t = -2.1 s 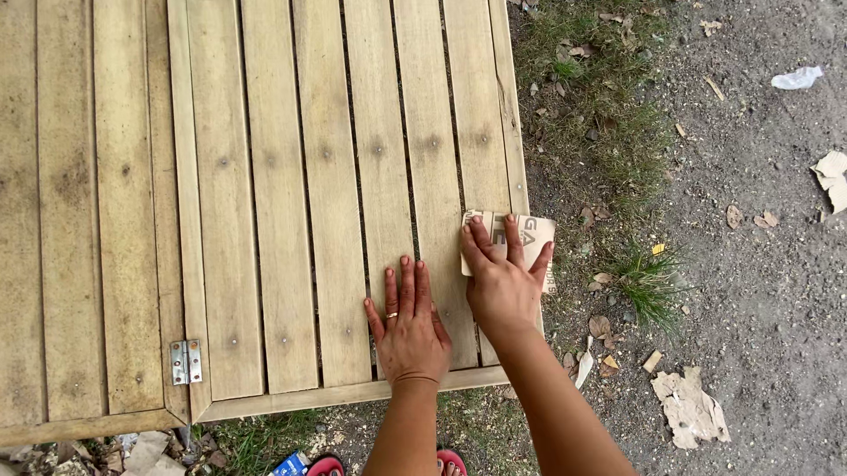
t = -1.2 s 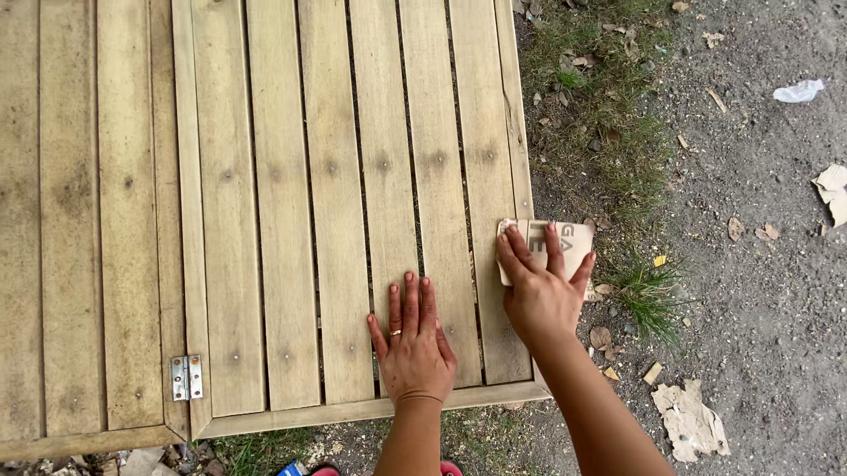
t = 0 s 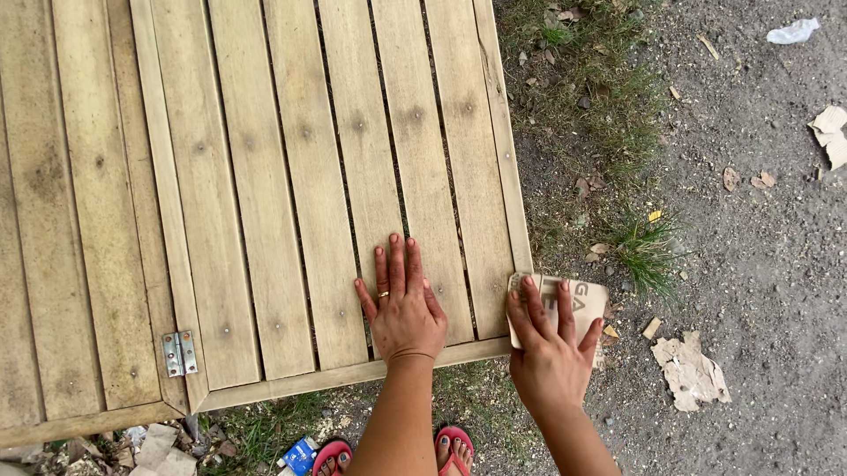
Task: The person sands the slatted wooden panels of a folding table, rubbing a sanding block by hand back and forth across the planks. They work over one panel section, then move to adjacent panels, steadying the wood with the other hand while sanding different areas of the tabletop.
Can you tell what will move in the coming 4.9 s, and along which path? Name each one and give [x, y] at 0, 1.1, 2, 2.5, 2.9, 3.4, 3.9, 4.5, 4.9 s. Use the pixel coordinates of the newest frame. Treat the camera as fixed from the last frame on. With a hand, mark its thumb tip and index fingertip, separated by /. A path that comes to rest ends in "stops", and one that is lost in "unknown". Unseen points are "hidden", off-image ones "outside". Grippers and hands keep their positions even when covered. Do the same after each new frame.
folded sandpaper sheet with printed beige back: [557, 313] [545, 293] [533, 289] [521, 313] [439, 257] [400, 209] [402, 211] [328, 209] [271, 278]
left hand: [423, 285]/[412, 240] [421, 277]/[408, 233] [421, 263]/[409, 219] [309, 319]/[296, 275] [305, 331]/[290, 287] [303, 326]/[293, 283] [273, 313]/[258, 272] [188, 278]/[164, 240] [202, 290]/[179, 246]
right hand: [523, 340]/[509, 293] [515, 305]/[494, 259] [500, 327]/[486, 288] [482, 337]/[470, 292] [445, 226]/[439, 236] [399, 185]/[398, 180] [396, 228]/[395, 207] [293, 230]/[275, 188] [233, 299]/[216, 251]

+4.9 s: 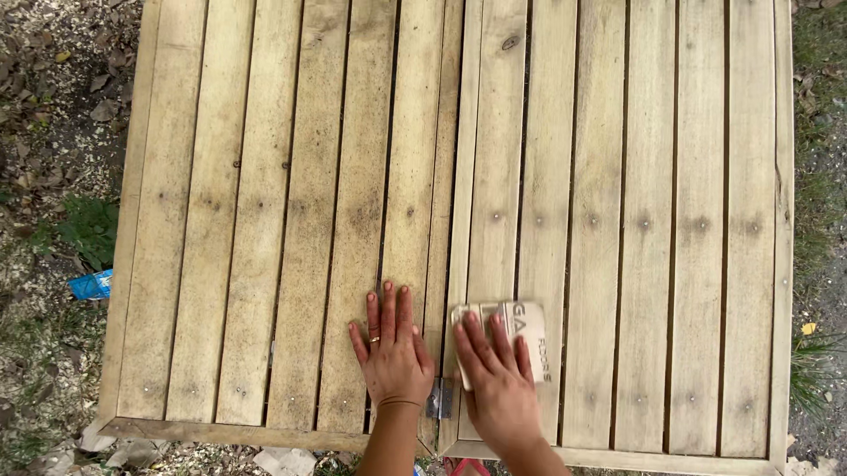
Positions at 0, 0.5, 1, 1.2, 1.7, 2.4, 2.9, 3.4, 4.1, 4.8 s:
folded sandpaper sheet with printed beige back: [502, 344] [492, 178] [485, 251] [499, 358] [487, 338] [481, 153] [499, 200] [491, 340] [493, 352] [509, 384]
left hand: [413, 330]/[404, 286] [418, 334]/[408, 290] [413, 336]/[401, 289] [407, 328]/[386, 298] [383, 308]/[376, 278] [399, 232]/[392, 196] [403, 249]/[398, 210] [405, 251]/[400, 216] [400, 253]/[394, 218] [399, 246]/[395, 211]
right hand: [457, 352]/[454, 305] [449, 211]/[450, 176] [451, 287]/[443, 250] [467, 373]/[442, 334] [467, 366]/[434, 328] [444, 192]/[437, 158] [475, 223]/[455, 183] [449, 339]/[449, 303] [460, 334]/[453, 302] [475, 357]/[470, 325]

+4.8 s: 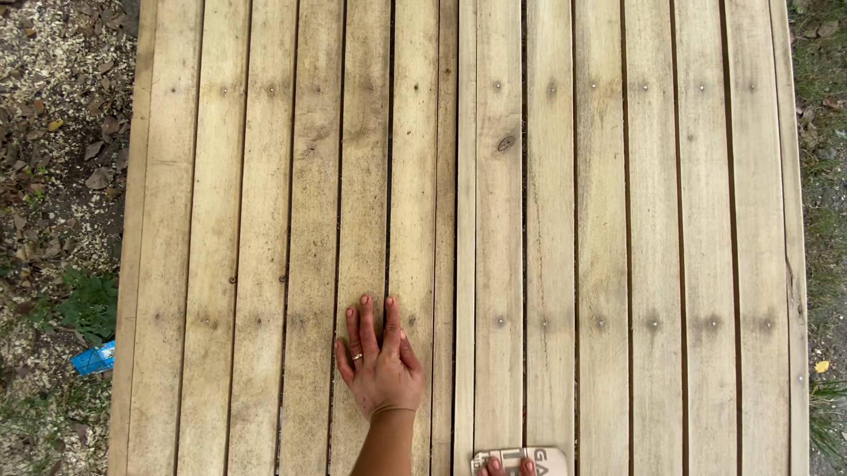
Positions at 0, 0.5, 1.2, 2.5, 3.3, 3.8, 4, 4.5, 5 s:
folded sandpaper sheet with printed beige back: [520, 464] [560, 300] [598, 313] [649, 188] [680, 361] [716, 208] [722, 325] [748, 201] [718, 472]
left hand: [401, 329]/[394, 292] [396, 317]/[389, 278] [446, 318]/[433, 283] [528, 340]/[516, 298] [520, 341]/[510, 299] [512, 340]/[501, 300] [573, 331]/[573, 290] [630, 318]/[630, 281] [624, 323]/[626, 288]
right hand: [484, 432]/[477, 399] [519, 321]/[514, 283] [559, 338]/[551, 294] [603, 208]/[603, 176] [634, 375]/[636, 329] [663, 223]/[661, 189] [681, 349]/[676, 297] [699, 219]/[705, 184] [669, 426]/[661, 371]

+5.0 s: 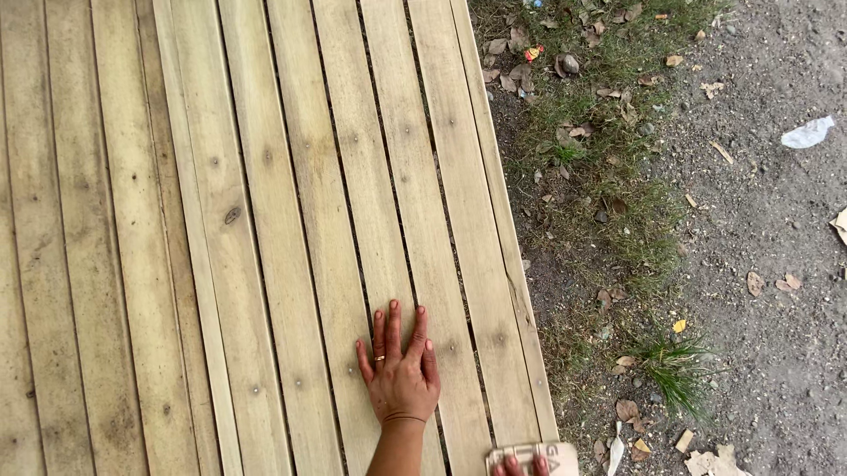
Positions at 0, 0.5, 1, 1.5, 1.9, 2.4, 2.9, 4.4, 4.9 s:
folded sandpaper sheet with printed beige back: [532, 463] [517, 344] [498, 226] outside outside [350, 272] outside [328, 349] [295, 332]
left hand: [426, 342]/[424, 307] [423, 334]/[421, 301] [426, 325]/[424, 289] [431, 359]/[417, 318] [328, 456]/[315, 417] [264, 456]/[243, 416] [229, 457]/[212, 418] [233, 459]/[215, 418] [227, 462]/[204, 420]
right hand: [497, 425]/[482, 375] [486, 361]/[480, 317] [459, 255]/[458, 216] outside/[535, 475] outside [298, 289]/[317, 235] outside [279, 366]/[289, 318] [254, 351]/[249, 309]

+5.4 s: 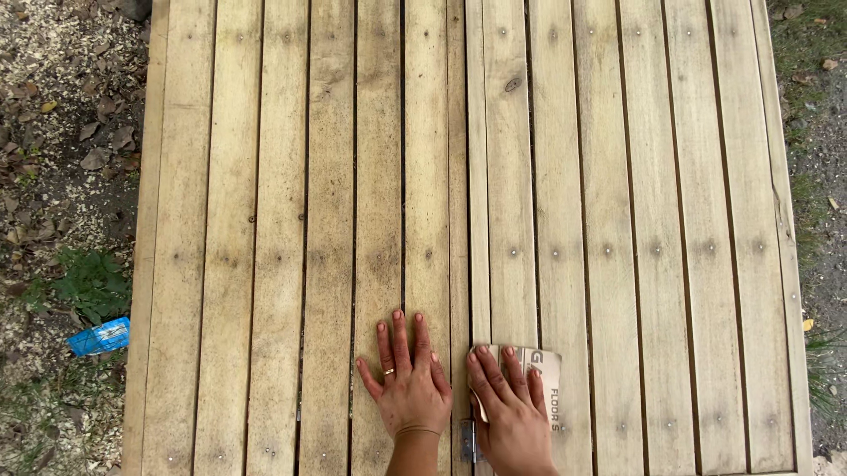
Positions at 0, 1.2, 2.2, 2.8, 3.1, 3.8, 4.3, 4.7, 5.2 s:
folded sandpaper sheet with printed beige back: [515, 385] [500, 336] [501, 397] [511, 376] [517, 383] [504, 257] [503, 268] [505, 312] [515, 169]
left hand: [432, 353]/[419, 309] [401, 329]/[390, 289] [403, 329]/[396, 288] [405, 325]/[397, 285] [407, 320]/[398, 280] [404, 328]/[396, 288] stops
right hand: [471, 385]/[467, 345] [451, 333]/[453, 294] [468, 404]/[454, 354] [475, 372]/[460, 326] [485, 379]/[467, 321] [463, 262]/[459, 227] [480, 283]/[457, 241] [476, 313]/[453, 265] [484, 195]/[466, 162]

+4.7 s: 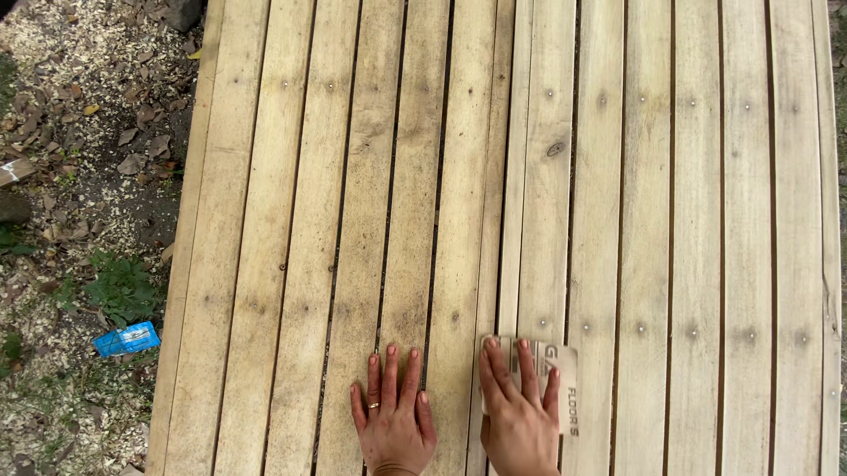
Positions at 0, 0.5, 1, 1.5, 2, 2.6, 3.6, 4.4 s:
folded sandpaper sheet with printed beige back: [529, 383] [551, 230] [490, 421] [445, 388] [434, 393] [435, 262] [435, 323] [435, 292]
left hand: [420, 391]/[414, 350] [425, 390]/[417, 349] [431, 409]/[415, 357] [442, 399]/[417, 376] [446, 420]/[465, 362] [466, 294]/[477, 254] [477, 347]/[475, 311] [474, 310]/[473, 280]
right hand: [499, 378]/[479, 326] [516, 255]/[499, 216] [493, 433]/[489, 422] [471, 352]/[463, 350] [542, 284]/[562, 255] [534, 294]/[554, 260] [530, 302]/[550, 267] [529, 301]/[549, 267]

